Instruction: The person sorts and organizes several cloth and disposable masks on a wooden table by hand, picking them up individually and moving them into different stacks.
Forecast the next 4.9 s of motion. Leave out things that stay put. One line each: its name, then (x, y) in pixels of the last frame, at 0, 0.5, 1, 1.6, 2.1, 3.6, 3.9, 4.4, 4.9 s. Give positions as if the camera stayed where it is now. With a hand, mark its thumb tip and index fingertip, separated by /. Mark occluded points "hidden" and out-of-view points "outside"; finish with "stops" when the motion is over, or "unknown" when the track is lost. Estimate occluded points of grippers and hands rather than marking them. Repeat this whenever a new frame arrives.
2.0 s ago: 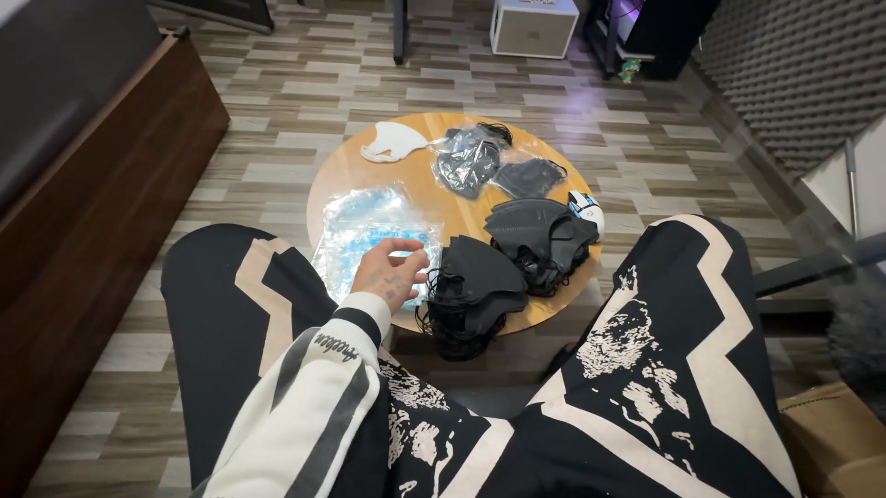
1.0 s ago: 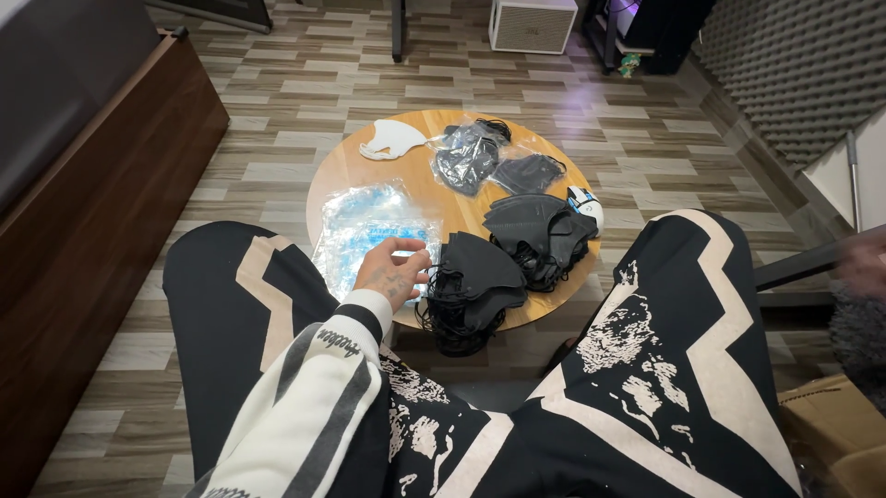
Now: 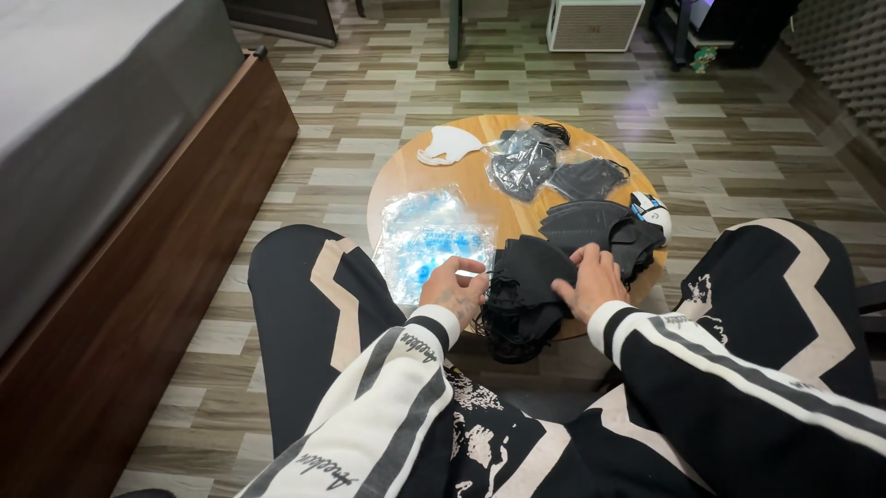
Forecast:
stack of black face masks: (532, 277) (529, 291) (497, 285) (497, 288) (499, 290) (530, 291) (536, 299) (551, 293) (495, 280)
left hand: (482, 280)/(481, 274) (542, 276)/(517, 281) (493, 283)/(478, 283) (492, 289)/(476, 287) (492, 289)/(482, 289) (509, 232)/(507, 270) (528, 267)/(518, 273) (506, 249)/(512, 253) (490, 270)/(473, 277)
right hand: (557, 284)/(577, 263) (555, 278)/(551, 269) (566, 285)/(582, 274) (558, 295)/(582, 273) (551, 290)/(574, 269) (559, 287)/(563, 284) (554, 282)/(545, 283) (561, 274)/(547, 280) (563, 272)/(557, 276)

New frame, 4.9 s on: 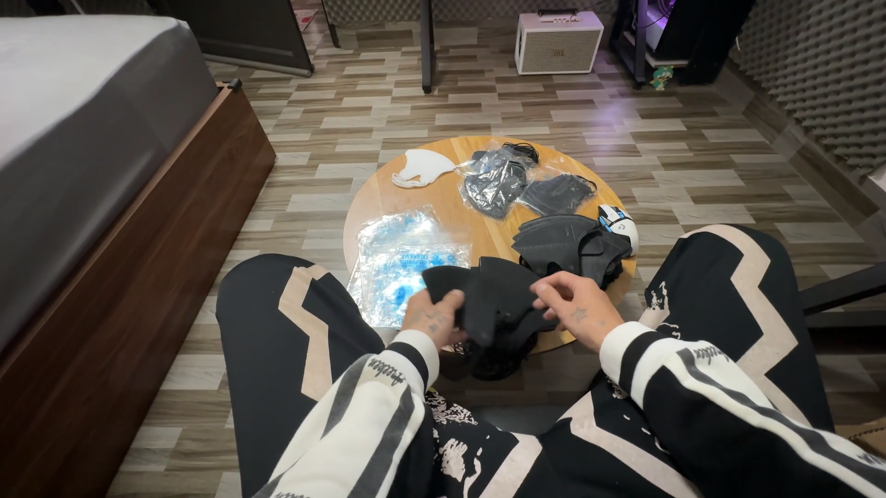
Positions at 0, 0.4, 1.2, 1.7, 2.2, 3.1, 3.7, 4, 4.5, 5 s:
stack of black face masks: (468, 297) (474, 302) (462, 300) (466, 289) (489, 304) (508, 305) (471, 298) (477, 303) (480, 305) (460, 293)
black face mask: hidden (517, 285) (552, 256) (498, 321) (500, 303) hidden hidden hidden hidden hidden
black face mask: hidden hidden hidden hidden hidden hidden hidden (518, 286) (520, 280) (535, 270)
left hand: (467, 288)/(452, 295) (470, 297)/(459, 297) (464, 289)/(450, 295) (476, 296)/(465, 302) (493, 277)/(486, 295) (464, 261)/(477, 259) (466, 289)/(455, 299) (475, 291)/(464, 298) (474, 293)/(463, 300) (463, 282)/(451, 292)
right hand: (539, 286)/(534, 290) (531, 301)/(553, 285) (585, 259)/(589, 250) (534, 301)/(527, 296) (530, 295)/(537, 298) (531, 279)/(520, 296) (533, 282)/(538, 278) (527, 297)/(548, 277) (529, 307)/(551, 280) (571, 258)/(572, 256)

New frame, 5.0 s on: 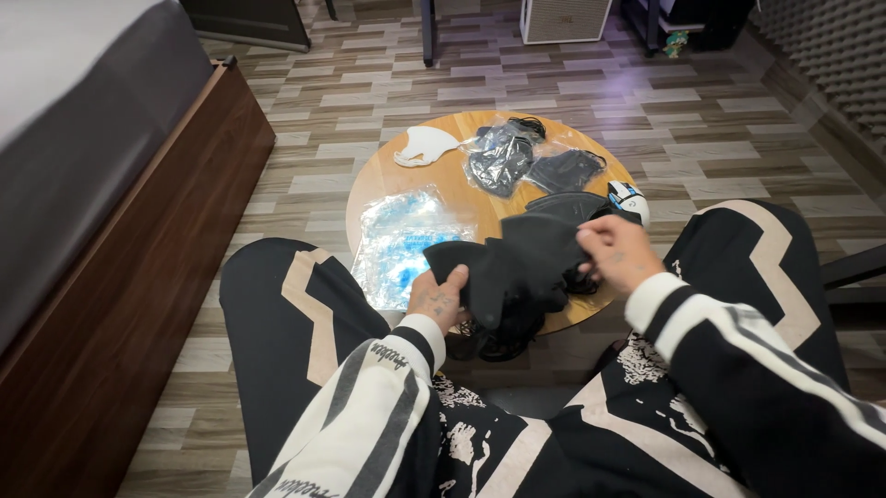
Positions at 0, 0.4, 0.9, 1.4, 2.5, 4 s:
stack of black face masks: (465, 274) (459, 262) (498, 283) (510, 289) (475, 278) (472, 266)
black face mask: (541, 249) (510, 287) (506, 282) hidden hidden hidden
black face mask: hidden hidden hidden hidden (521, 269) (555, 251)
left hand: (468, 262)/(456, 273) (476, 259)/(464, 274) (496, 254)/(494, 273) (508, 256)/(506, 275) (471, 272)/(457, 276) (471, 259)/(459, 266)
right hand: (579, 237)/(580, 234) (551, 269)/(546, 267) (543, 270)/(539, 276) (537, 263)/(531, 273) (541, 271)/(544, 267) (594, 236)/(594, 229)

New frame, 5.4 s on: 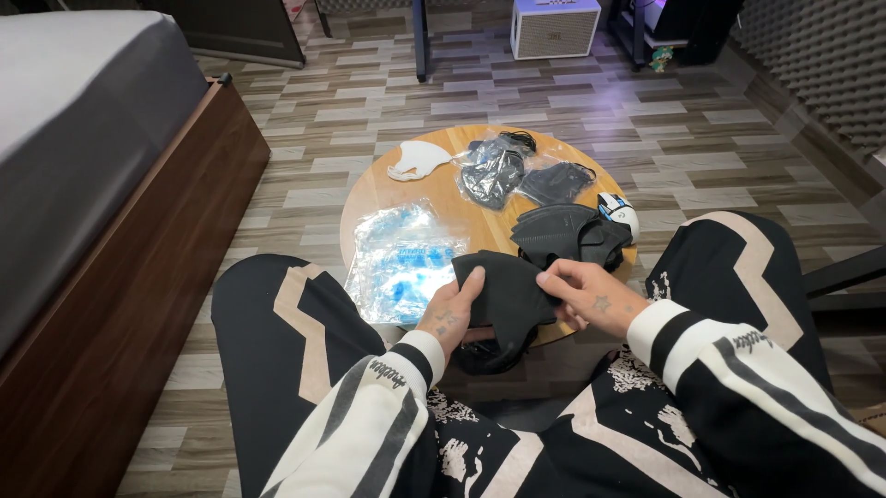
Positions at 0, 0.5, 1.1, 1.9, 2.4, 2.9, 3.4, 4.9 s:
stack of black face masks: (503, 292) (513, 292) (483, 286) (466, 285) (463, 284) (458, 277) (492, 288) (498, 295)
black face mask: hidden hidden hidden (519, 278) (524, 272) (526, 286) (499, 285) hidden
left hand: (498, 248)/(489, 275) (461, 250)/(478, 246) (474, 275)/(466, 283) (457, 275)/(445, 283) (456, 276)/(445, 285) (458, 271)/(453, 281) (501, 269)/(499, 280) (490, 278)/(479, 287)
right hand: (540, 278)/(540, 294) (540, 267)/(528, 281) (531, 268)/(528, 282) (538, 287)/(558, 283) (562, 269)/(562, 268) (564, 260)/(553, 262) (538, 275)/(533, 275) (526, 266)/(520, 282)

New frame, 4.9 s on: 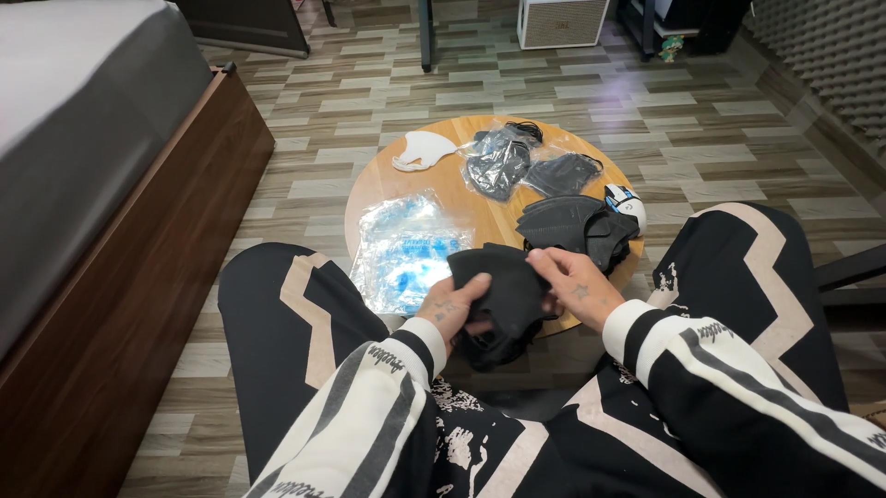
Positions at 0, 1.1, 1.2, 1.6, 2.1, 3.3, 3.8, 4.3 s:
stack of black face masks: (501, 288) (471, 281) (470, 280) (469, 278) (460, 272) (515, 292) (515, 288) (481, 284)
left hand: (493, 270)/(482, 279) (465, 270)/(453, 277) (464, 268)/(453, 276) (461, 269)/(450, 276) (458, 262)/(447, 270) (502, 251)/(499, 259) (472, 237)/(490, 235) (470, 271)/(462, 281)
right hand: (530, 258)/(524, 274) (544, 281)/(553, 279) (552, 274)/(562, 273) (571, 269)/(568, 271) (569, 256)/(563, 249) (540, 261)/(530, 272) (539, 256)/(526, 272) (539, 265)/(539, 275)

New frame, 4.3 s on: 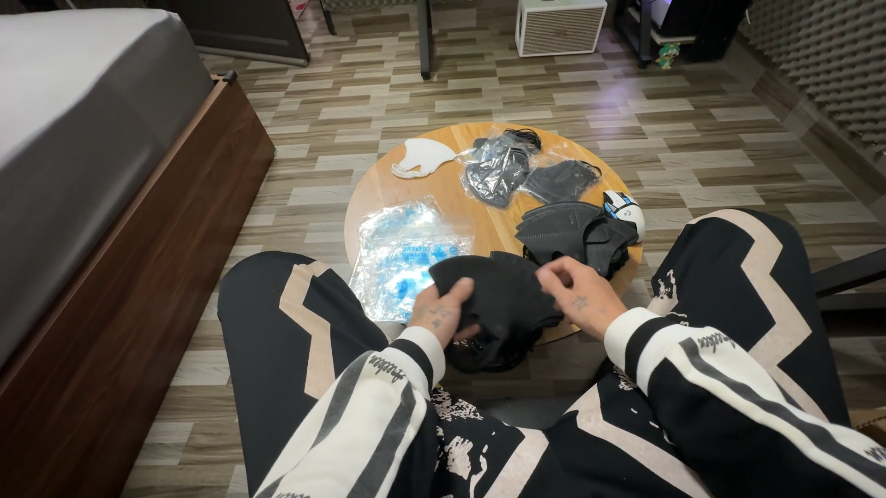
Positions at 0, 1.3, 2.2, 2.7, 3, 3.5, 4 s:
stack of black face masks: (482, 290) (462, 280) (506, 296) (514, 299) (514, 294) (506, 295) (484, 289)
black face mask: hidden (562, 260) (512, 293) hidden hidden hidden hidden
left hand: (471, 277)/(462, 287) (453, 270)/(443, 280) (497, 259)/(494, 280) (490, 260)/(494, 268) (469, 248)/(484, 241) (508, 283)/(501, 294) (477, 281)/(465, 291)
right hand: (539, 271)/(539, 281) (598, 248)/(597, 242) (537, 275)/(543, 273) (536, 269)/(526, 274) (539, 266)/(523, 275) (532, 263)/(518, 273) (539, 295)/(555, 281)

